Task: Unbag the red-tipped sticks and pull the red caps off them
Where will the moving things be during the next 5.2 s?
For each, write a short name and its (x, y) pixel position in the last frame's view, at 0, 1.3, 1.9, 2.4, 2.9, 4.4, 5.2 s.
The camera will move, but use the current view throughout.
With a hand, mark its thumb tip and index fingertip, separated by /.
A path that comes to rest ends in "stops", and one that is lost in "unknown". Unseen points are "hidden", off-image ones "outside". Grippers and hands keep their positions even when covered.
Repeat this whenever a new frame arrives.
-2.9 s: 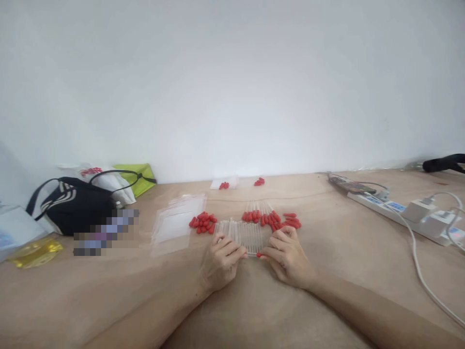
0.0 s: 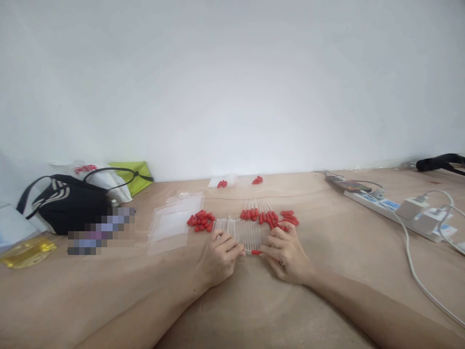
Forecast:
clear glass stick: (245, 252) (216, 223) hidden hidden hidden hidden hidden
red rubber cap: (256, 252) (293, 199) (287, 215) hidden hidden hidden hidden
clear glass stick: hidden hidden hidden hidden (275, 206) (229, 230) (237, 231)
red rubber cap: hidden hidden hidden hidden (280, 217) (279, 231) (282, 210)
left hand: (241, 249)/(242, 255) (217, 224)/(224, 217) (229, 240)/(228, 225) (219, 258)/(224, 221) (226, 255)/(228, 224) (221, 233)/(228, 230) (240, 243)/(245, 238)
right hand: (264, 255)/(262, 258) (295, 203)/(295, 202) (288, 215)/(289, 216) (273, 210)/(280, 215) (274, 202)/(279, 211) (282, 234)/(276, 233) (285, 210)/(287, 213)

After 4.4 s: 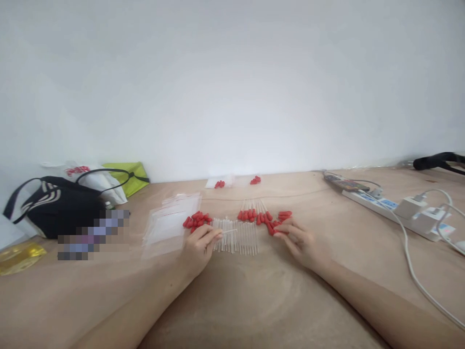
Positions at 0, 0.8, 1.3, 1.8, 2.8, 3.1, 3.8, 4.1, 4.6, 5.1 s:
red rubber cap: (277, 233) (280, 210) (282, 215) hidden hidden hidden hidden hidden hidden hidden
clear glass stick: hidden hidden hidden (266, 208) (249, 247) (247, 250) (230, 224) (231, 228) hidden hidden
red rubber cap: hidden hidden hidden (268, 218) (263, 247) (259, 250) (280, 216) (287, 204) (283, 218) hidden
left hand: (218, 235)/(225, 232) (237, 245)/(242, 239) (239, 259)/(242, 235) (236, 253)/(239, 231) (245, 247)/(247, 249) (241, 247)/(242, 252) (222, 232)/(231, 223) (228, 233)/(235, 228) (244, 248)/(241, 243) (244, 255)/(242, 241)
right hand: (280, 236)/(274, 234) (283, 211)/(285, 213) (280, 209)/(281, 211) (268, 212)/(270, 211) (259, 249)/(258, 247) (259, 251)/(264, 252) (286, 221)/(279, 214) (287, 206)/(292, 207) (279, 218)/(283, 221) (269, 212)/(272, 217)

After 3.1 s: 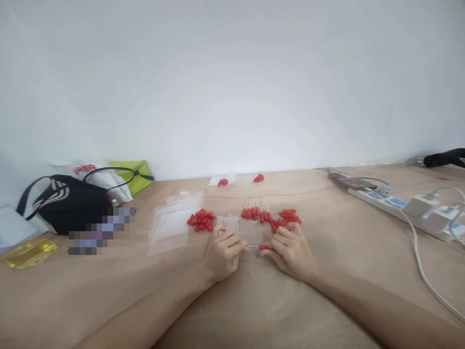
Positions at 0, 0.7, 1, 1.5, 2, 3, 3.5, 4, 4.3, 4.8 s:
clear glass stick: (251, 248) (233, 222) (234, 226) hidden hidden hidden hidden hidden hidden hidden
red rubber cap: (263, 248) (284, 214) (290, 202) (286, 216) hidden hidden hidden hidden hidden hidden
clear glass stick: hidden hidden hidden hidden (268, 207) (256, 239) (253, 250) (254, 253) (256, 250) (239, 218)
red rubber cap: hidden hidden hidden hidden (271, 219) (278, 243) (265, 250) (267, 254) (268, 251) (298, 198)
left hand: (245, 245)/(246, 250) (226, 230)/(235, 221) (231, 231)/(239, 226) (248, 246)/(244, 241) (248, 253)/(246, 239) (244, 241)/(248, 228) (247, 247)/(246, 251) (247, 249)/(248, 254) (242, 246)/(246, 250) (231, 225)/(239, 217)
right hand: (262, 249)/(268, 251) (290, 220)/(283, 213) (291, 204)/(295, 205) (283, 216)/(287, 219) (272, 210)/(276, 215) (272, 242)/(271, 242) (266, 251)/(264, 249) (269, 257)/(269, 258) (274, 251)/(272, 255) (297, 200)/(299, 198)

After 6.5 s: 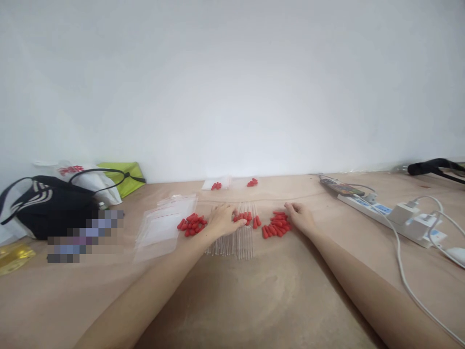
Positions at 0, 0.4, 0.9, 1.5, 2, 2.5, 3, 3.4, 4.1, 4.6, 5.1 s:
clear glass stick: hidden (238, 208) (245, 216) (238, 250) (231, 247) (224, 222) (228, 233) (234, 238) hidden hidden hidden
red rubber cap: (236, 218) (238, 217) (244, 239) (249, 249) (256, 245) (294, 202) (282, 208) (281, 211) hidden hidden hidden
red rubber cap: (259, 221) (259, 221) (259, 221) (259, 221) (259, 221) (259, 221) (259, 221) (259, 221) (259, 221) (263, 221) (268, 221)
left hand: (245, 220)/(237, 217) (240, 219)/(234, 221) (245, 247)/(239, 248) (237, 249)/(239, 250) (227, 246)/(229, 251) (217, 229)/(223, 221) (226, 236)/(233, 237) (235, 246)/(238, 236) (229, 246)/(232, 235) (227, 246)/(231, 236) (227, 245)/(229, 228)
right hand: (286, 203)/(284, 211) (288, 202)/(286, 210) (243, 235)/(240, 241) (251, 250)/(245, 248) (260, 249)/(257, 251) (296, 203)/(299, 202) (286, 210)/(287, 211) (286, 211)/(286, 210) (286, 208)/(285, 210) (258, 218)/(260, 224) (268, 219)/(267, 224)

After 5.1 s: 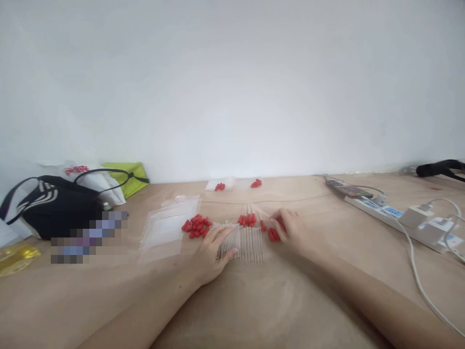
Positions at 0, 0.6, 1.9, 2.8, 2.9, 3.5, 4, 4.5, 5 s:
clear glass stick: (264, 215) (248, 258) (228, 226) (242, 241) hidden hidden hidden hidden hidden
red rubber cap: (275, 224) (259, 258) (304, 212) (290, 216) (286, 217) hidden hidden hidden hidden
clear glass stick: (259, 213) (259, 213) (259, 213) (259, 213) (259, 213) (259, 213) (259, 213) (255, 232) (247, 262)
red rubber cap: (263, 226) (263, 226) (263, 226) (263, 226) (263, 226) (263, 226) (269, 227) (275, 229) (258, 263)
left hand: (233, 248)/(235, 230) (245, 258)/(245, 261) (222, 237)/(230, 226) (250, 258)/(245, 246) (251, 261)/(246, 245) (251, 268)/(249, 242) (250, 268)/(242, 233) (236, 242)/(232, 219) (248, 259)/(247, 261)
right hand: (274, 222)/(273, 226) (261, 260)/(258, 258) (305, 215)/(301, 211) (290, 216)/(290, 217) (290, 216)/(290, 217) (290, 214)/(289, 216) (262, 222)/(266, 226) (271, 228)/(272, 229) (263, 260)/(266, 262)

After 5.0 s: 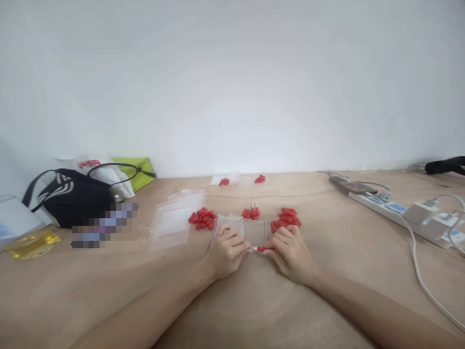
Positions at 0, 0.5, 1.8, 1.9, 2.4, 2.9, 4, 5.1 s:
clear glass stick: (251, 249) (253, 251) (247, 230) (248, 233) hidden hidden hidden hidden
red rubber cap: (262, 249) (263, 251) (290, 210) (289, 210) hidden hidden hidden hidden
clear glass stick: (256, 204) (256, 204) (256, 204) (256, 204) (256, 204) (256, 204) (259, 221) (256, 250)
red rubber cap: (258, 212) (258, 212) (258, 212) (258, 212) (258, 212) (258, 211) (278, 230) (266, 251)
left hand: (251, 248)/(250, 250) (250, 248)/(248, 251) (250, 237)/(252, 237) (252, 240)/(252, 236) (254, 243)/(254, 234) (239, 248)/(251, 233) (242, 234)/(244, 223) (253, 246)/(252, 252)
right hand: (266, 248)/(268, 251) (270, 253)/(269, 256) (289, 208)/(291, 210) (287, 209)/(288, 210) (288, 207)/(288, 209) (263, 207)/(264, 207) (281, 234)/(276, 230) (270, 253)/(271, 256)

